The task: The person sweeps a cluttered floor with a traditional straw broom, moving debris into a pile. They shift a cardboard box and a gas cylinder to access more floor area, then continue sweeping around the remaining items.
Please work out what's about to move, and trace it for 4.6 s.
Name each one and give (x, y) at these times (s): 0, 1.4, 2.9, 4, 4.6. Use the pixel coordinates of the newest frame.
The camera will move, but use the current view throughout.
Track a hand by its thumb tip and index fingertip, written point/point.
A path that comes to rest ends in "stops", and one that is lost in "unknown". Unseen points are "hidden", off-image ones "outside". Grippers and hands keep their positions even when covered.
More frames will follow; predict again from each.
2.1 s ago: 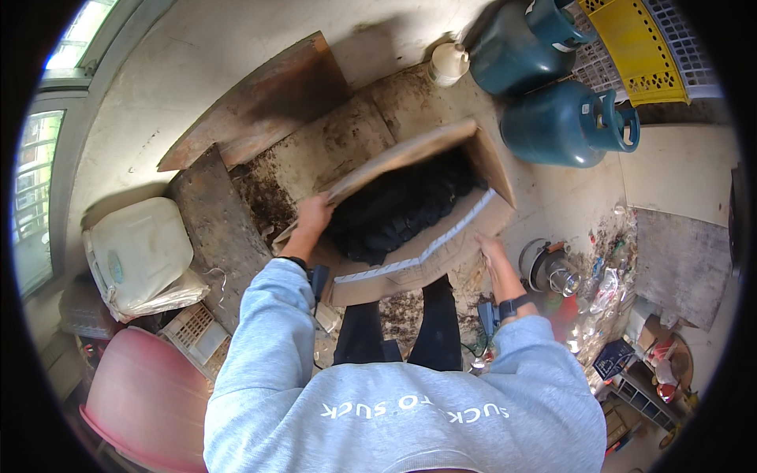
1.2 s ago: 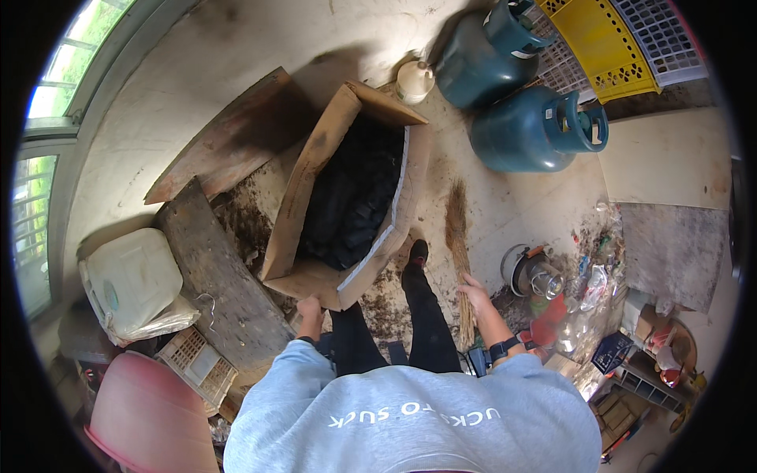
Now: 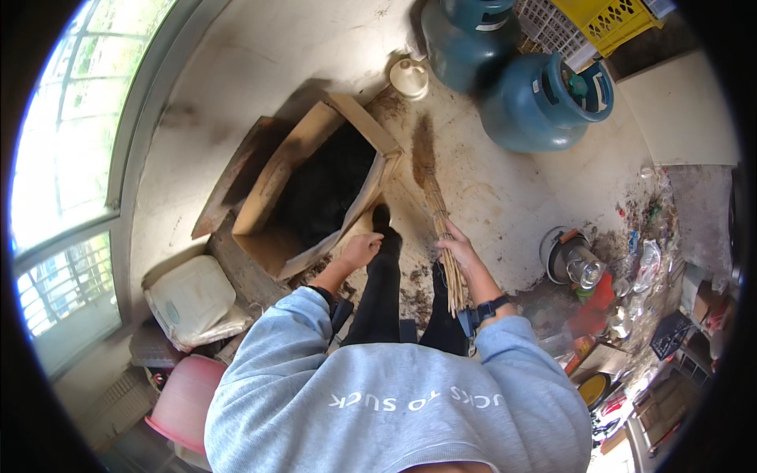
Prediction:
straw broom: (435, 207) (487, 200) (474, 194) (481, 252) (484, 237)
small white plastic jug: (409, 78) (418, 85) (335, 146) stops
left hand: (377, 245)/(381, 235) (422, 92)/(423, 90) (339, 167)/(339, 166) (310, 205)/(310, 187) (361, 199)/(364, 185)
right hand: (440, 244)/(444, 222) (498, 239)/(498, 236) (481, 216)/(479, 222) (471, 266)/(467, 265) (480, 265)/(471, 266)

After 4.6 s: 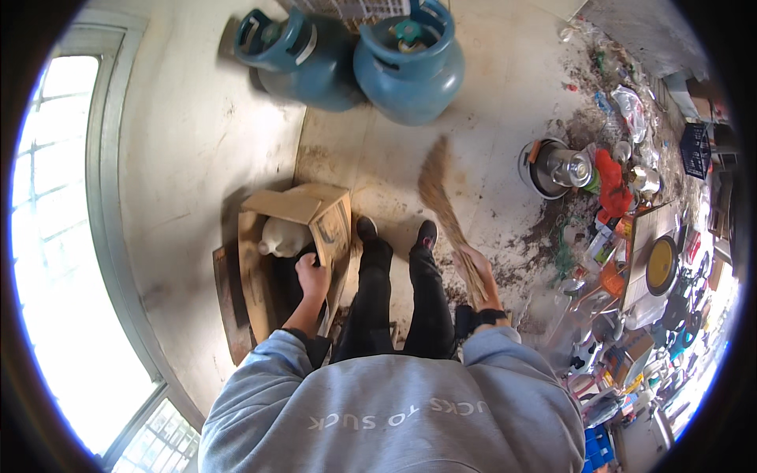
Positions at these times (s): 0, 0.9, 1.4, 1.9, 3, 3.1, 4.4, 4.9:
straw broom: (448, 219) (495, 200) (528, 183) (529, 173) (519, 166) (518, 166) (418, 124) (435, 144)
teal gas cylinder: (409, 65) (408, 63) (419, 124) (414, 145) (389, 174) (386, 176) (297, 143) (274, 144)
left hand: (321, 265)/(315, 253) (397, 90)/(382, 75) (440, 192)/(432, 185) (445, 221)/(441, 216) (468, 218)/(455, 220) (458, 209)/(446, 212) (275, 115)/(278, 117) (274, 126)/(273, 129)
right hand: (461, 244)/(454, 251) (506, 214)/(500, 218) (545, 197)/(540, 204) (548, 185)/(543, 189) (538, 176)/(538, 179) (540, 173)/(540, 176) (442, 158)/(441, 159) (456, 183)/(457, 181)

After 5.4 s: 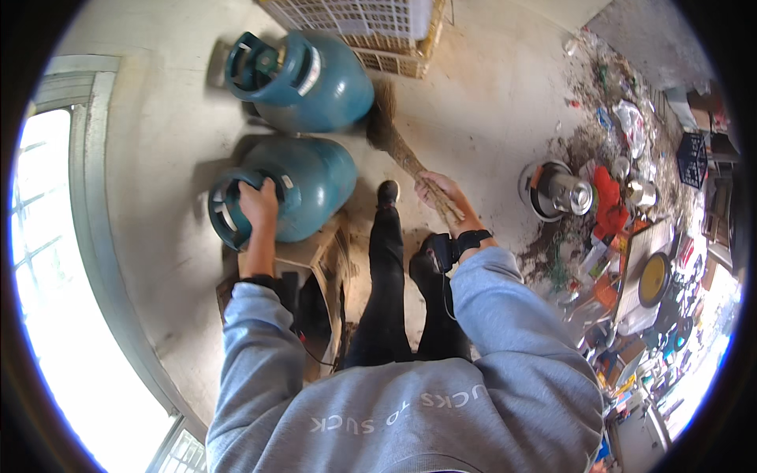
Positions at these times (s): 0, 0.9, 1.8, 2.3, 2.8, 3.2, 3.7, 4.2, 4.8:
straw broom: (408, 160) (415, 213) (412, 140) (504, 162) (502, 116) (570, 96) (578, 137) (596, 113) (604, 106)
left hand: (266, 179)/(256, 183) (257, 171)/(238, 179) (263, 179)/(245, 186) (265, 184)/(247, 194) (314, 204)/(282, 200) (405, 159)/(387, 153) (554, 129)/(532, 129) (599, 116)/(594, 118) (612, 111)/(600, 110)
right hand: (426, 175)/(423, 180) (423, 240)/(421, 246) (419, 170)/(418, 176) (501, 198)/(501, 198) (524, 137)/(521, 136) (570, 123)/(567, 121) (571, 151)/(566, 152) (537, 195)/(530, 193) (519, 176)/(519, 175)

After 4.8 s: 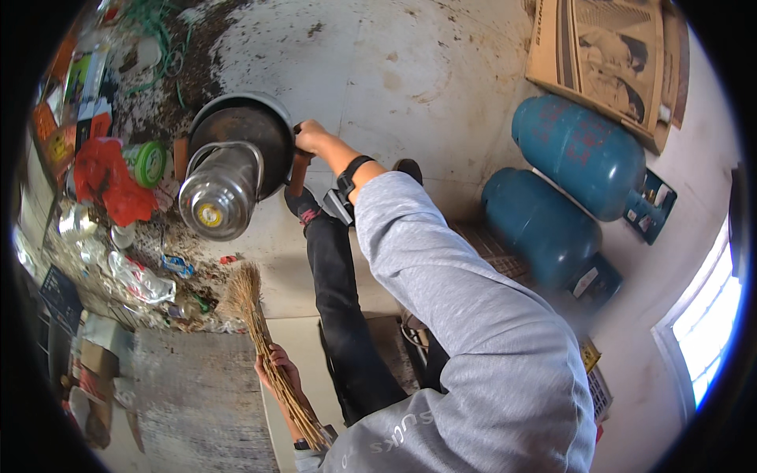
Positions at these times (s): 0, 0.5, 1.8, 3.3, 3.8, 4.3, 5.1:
straw broom: (270, 352) (263, 356) (303, 287) outside outside outside hidden
two-handled pot with steel kettle: (237, 160) (280, 155) (504, 169) stops
left hand: (256, 356)/(268, 342) (246, 358)/(262, 343) (295, 272)/(307, 270) (241, 25)/(242, 23) (240, 61)/(237, 59) outside unknown
right hand: (298, 143)/(295, 141) (337, 162)/(328, 156) (476, 232)/(477, 233) (409, 68)/(392, 51) (474, 20)/(489, 29) outside unknown

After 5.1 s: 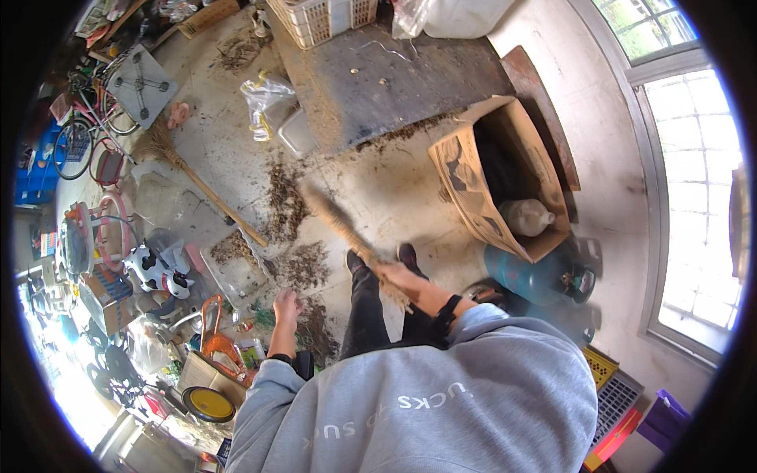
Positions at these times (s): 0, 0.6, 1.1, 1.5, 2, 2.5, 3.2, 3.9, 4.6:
straw broom: (352, 240) (403, 198) (432, 182) (390, 213) (437, 128) (535, 154) (495, 106) (506, 118) (421, 141)
left hand: (296, 293)/(293, 287) (344, 292)/(340, 287) (351, 247)/(346, 242) (360, 205)/(364, 226) (383, 94)/(393, 101) (517, 92)/(525, 115) (368, 109)/(371, 111) (345, 132)/(348, 136) (326, 174)/(330, 173)
right hand: (378, 269)/(376, 272) (415, 225)/(413, 227) (435, 206)/(437, 214) (465, 225)/(447, 225) (530, 141)/(486, 123) (555, 125)/(539, 120) (503, 90)/(499, 96) (512, 107)/(504, 114) (419, 130)/(420, 135)

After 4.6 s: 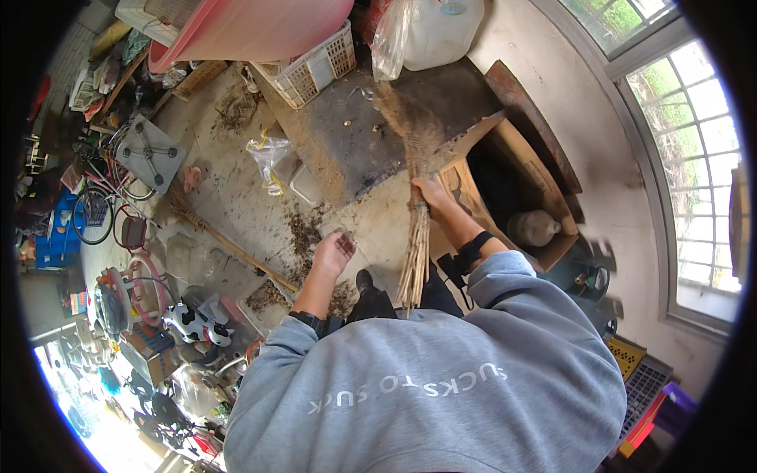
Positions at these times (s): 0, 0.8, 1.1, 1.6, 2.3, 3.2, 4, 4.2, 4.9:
straw broom: (418, 189) (439, 204) (390, 250) (421, 281) (400, 245) (308, 256) (406, 283) (431, 240) (534, 185)
open cardboard box: (506, 195) (506, 195) (506, 195) (506, 195) (508, 197) (475, 260) (483, 269) stops
left hand: (338, 234)/(342, 233) (323, 293)/(326, 295) (327, 280)/(329, 280) (407, 311)/(412, 283) (399, 260)/(394, 242) (318, 261)/(319, 244) (397, 276)/(413, 253) (381, 241)/(391, 218) (378, 215)/(375, 203)
right hand: (413, 180)/(415, 184) (435, 191)/(433, 197) (411, 271)/(413, 255) (435, 315)/(439, 296) (470, 203)/(477, 196) (444, 315)/(444, 314) (403, 274)/(400, 278) (431, 236)/(426, 238) (548, 192)/(535, 193)

